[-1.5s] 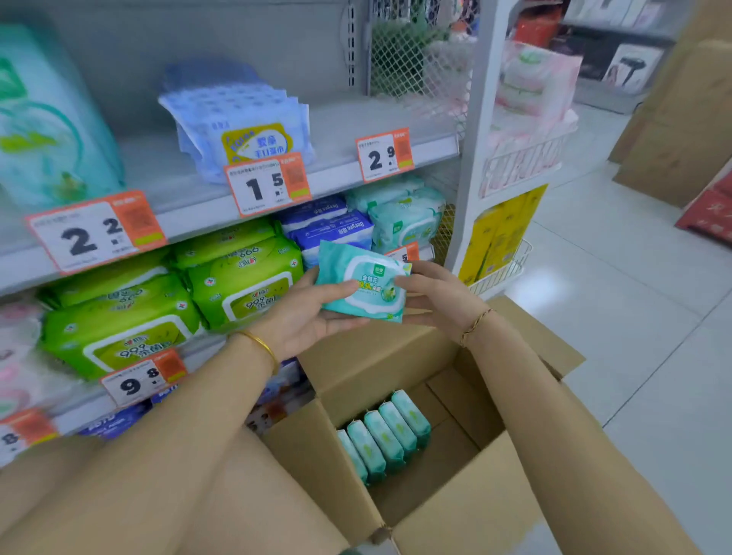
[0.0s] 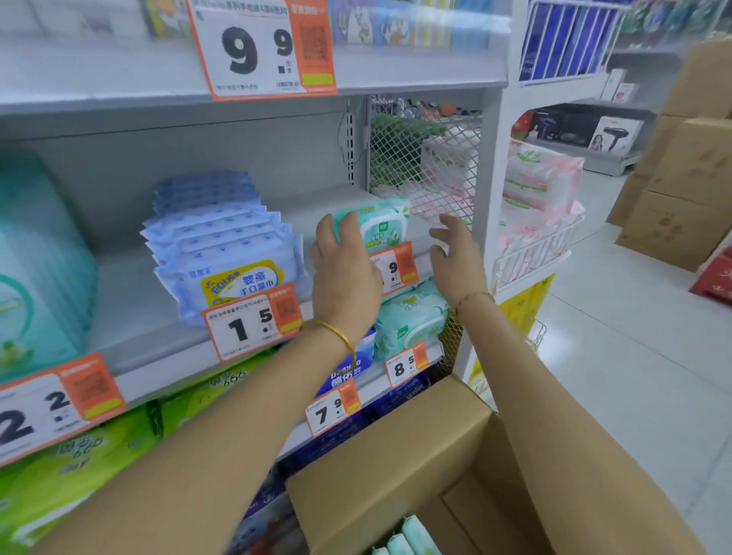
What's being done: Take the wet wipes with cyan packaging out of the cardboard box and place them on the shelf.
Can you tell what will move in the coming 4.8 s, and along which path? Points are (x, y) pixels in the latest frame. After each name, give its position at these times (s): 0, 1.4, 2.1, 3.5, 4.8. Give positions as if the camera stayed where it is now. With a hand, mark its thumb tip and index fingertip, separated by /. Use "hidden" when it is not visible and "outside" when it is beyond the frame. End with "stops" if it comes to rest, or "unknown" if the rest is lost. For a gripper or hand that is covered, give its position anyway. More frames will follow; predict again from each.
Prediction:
cyan wet wipes pack: (374, 225) hidden (367, 254) (364, 233) hidden
cyan wet wipes pack: (420, 537) (443, 538) (382, 405) (357, 206) hidden
left hand: (359, 264)/(351, 214) outside/(414, 504) (375, 424)/(374, 389) (347, 205)/(349, 209) (381, 519)/(393, 500)
right hand: (439, 247)/(440, 216) (447, 523)/(446, 517) (412, 412)/(414, 386) (379, 222)/(390, 205) outside

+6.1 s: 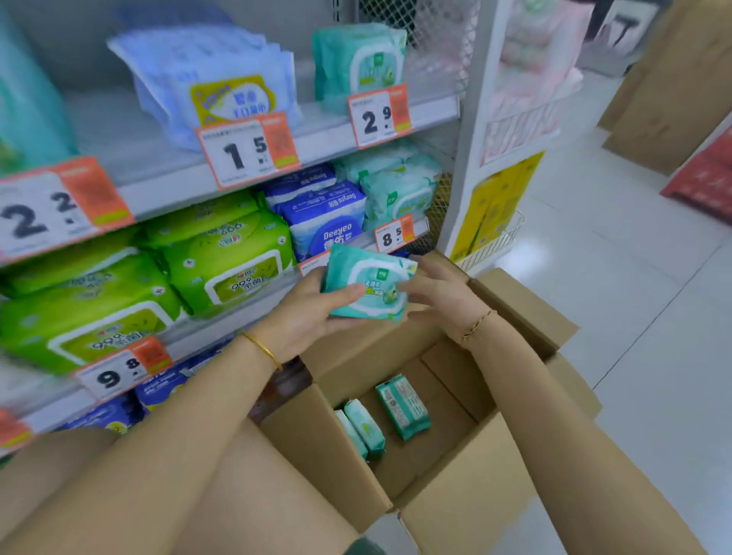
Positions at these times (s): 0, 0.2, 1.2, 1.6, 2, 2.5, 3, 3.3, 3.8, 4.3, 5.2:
cyan wet wipes pack: (368, 284) (364, 226) (336, 2) (342, 22) (329, 16) stops
cyan wet wipes pack: (404, 406) (404, 406) (404, 406) (404, 406) (404, 406) (396, 394) (406, 388) (406, 388) (419, 309) (425, 190) outside
left hand: (366, 288)/(369, 270) (355, 226)/(358, 208) (319, 12)/outside (307, 28)/(312, 34) (390, 216)/(412, 187) (377, 348)/(385, 337) (380, 350)/(387, 340) (380, 340)/(388, 328) (402, 311)/(395, 266) (429, 174)/(403, 158) outside
right hand: (393, 284)/(398, 261) (385, 232)/(381, 214) (355, 41)/(361, 30) (354, 42)/(360, 25) (418, 224)/(419, 206) (406, 404)/(407, 380) (389, 416)/(404, 383) (401, 374)/(406, 394) (434, 284)/(403, 303) (430, 194)/(411, 186) (365, 5)/outside

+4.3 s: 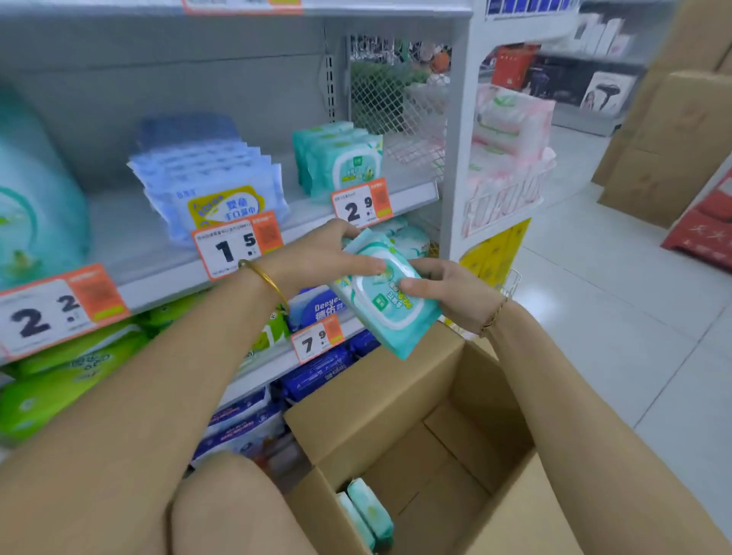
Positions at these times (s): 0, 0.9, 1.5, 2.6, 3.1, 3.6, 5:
cyan wet wipes pack: (387, 292) (290, 73) (319, 112) hidden hidden hidden (310, 125)
cyan wet wipes pack: (371, 510) (371, 510) (371, 510) (371, 510) (355, 489) (364, 485) (329, 285)
left hand: (396, 271)/(376, 251) (284, 103)/(259, 68) (314, 135)/(315, 139) (357, 399)/(374, 377) (351, 399)/(365, 389) (351, 396)/(363, 388) (339, 283)/(340, 247)
right hand: (400, 285)/(384, 276) (344, 123)/(346, 111) (326, 133)/(326, 133) (402, 407)/(397, 384) (374, 515)/(359, 509) (365, 522)/(358, 508) (370, 284)/(366, 264)

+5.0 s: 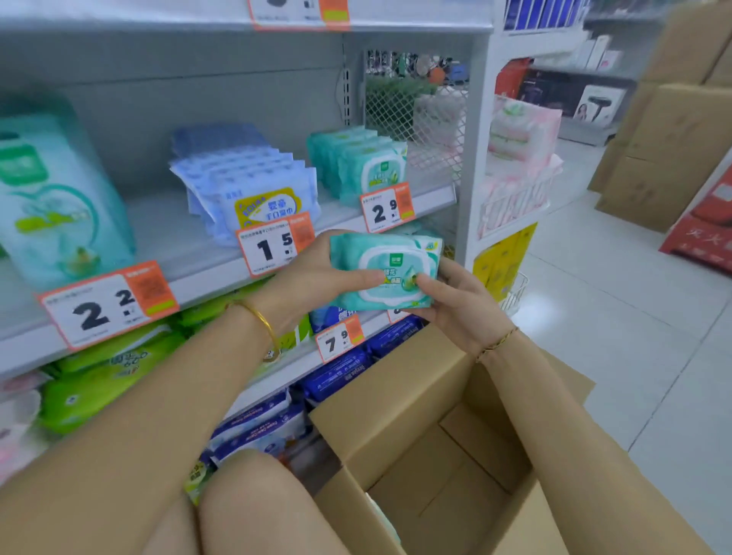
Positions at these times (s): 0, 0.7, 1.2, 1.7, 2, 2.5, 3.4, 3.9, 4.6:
cyan wet wipes pack: (385, 272) (319, 82) (343, 126) stops
cyan wet wipes pack: (385, 522) (385, 522) (385, 522) (385, 522) (385, 522) (385, 522) (370, 500) (385, 499) (428, 337)
left hand: (382, 275)/(379, 243) (308, 81)/(284, 58) (326, 131)/(321, 128) (345, 104)/(348, 84) (379, 272)/(390, 247) (387, 394)/(400, 371) (382, 392)/(393, 373) (381, 394)/(391, 378) (428, 354)/(422, 296)
right hand: (414, 275)/(401, 259) (358, 137)/(359, 140) (363, 145)/(361, 157) (359, 134)/(357, 137) (428, 237)/(422, 212) (396, 497)/(393, 480) (373, 518)/(384, 517) (397, 511)/(403, 505) (437, 307)/(421, 327)

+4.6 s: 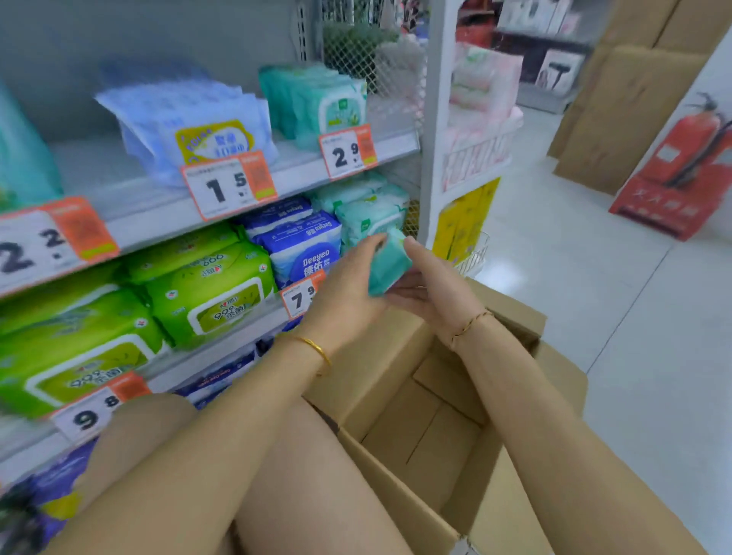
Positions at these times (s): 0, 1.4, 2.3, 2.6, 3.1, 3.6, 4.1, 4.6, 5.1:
cyan wet wipes pack: (304, 79) (304, 79) (304, 79) (304, 79) (304, 79) (304, 79) (304, 79) (304, 79) (316, 89)
cyan wet wipes pack: (389, 262) (276, 9) (284, 69) (276, 74) stops
left hand: (392, 291)/(385, 234) (269, 10)/outside (266, 72)/(266, 74) unknown
right hand: (400, 243)/(385, 265) (332, 57)/(343, 29) (319, 62)/(326, 67) unknown

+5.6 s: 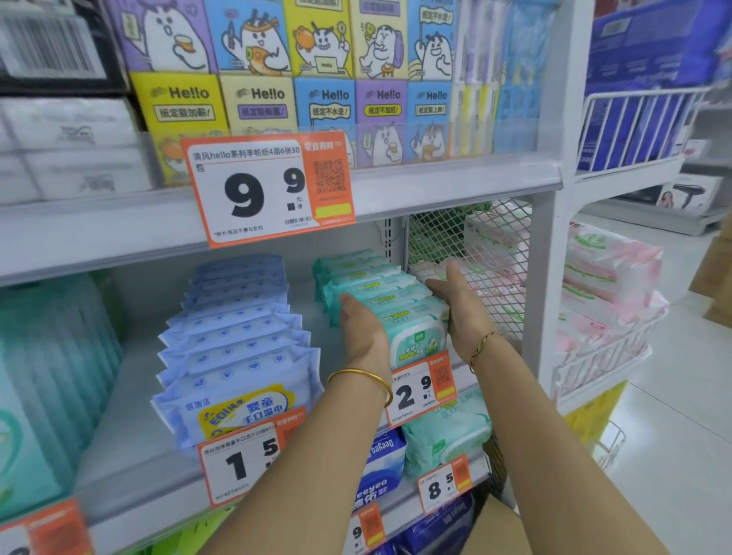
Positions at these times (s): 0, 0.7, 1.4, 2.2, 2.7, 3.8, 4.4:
row of light blue wipes packs: (237, 355) (225, 354) (224, 352) (237, 347) (243, 346) (240, 354) (220, 351)
left hand: (341, 289)/(361, 298) (132, 352)/(177, 350) (147, 318)/(204, 323) (162, 287)/(191, 302) (167, 270)/(209, 279) (153, 341)/(204, 345) (191, 416)/(189, 345)
right hand: (446, 262)/(420, 283) (289, 325)/(306, 316) (255, 319)/(273, 306) (270, 319)/(287, 302) (272, 319)/(287, 303) (327, 381)/(322, 343) (304, 418)/(277, 344)

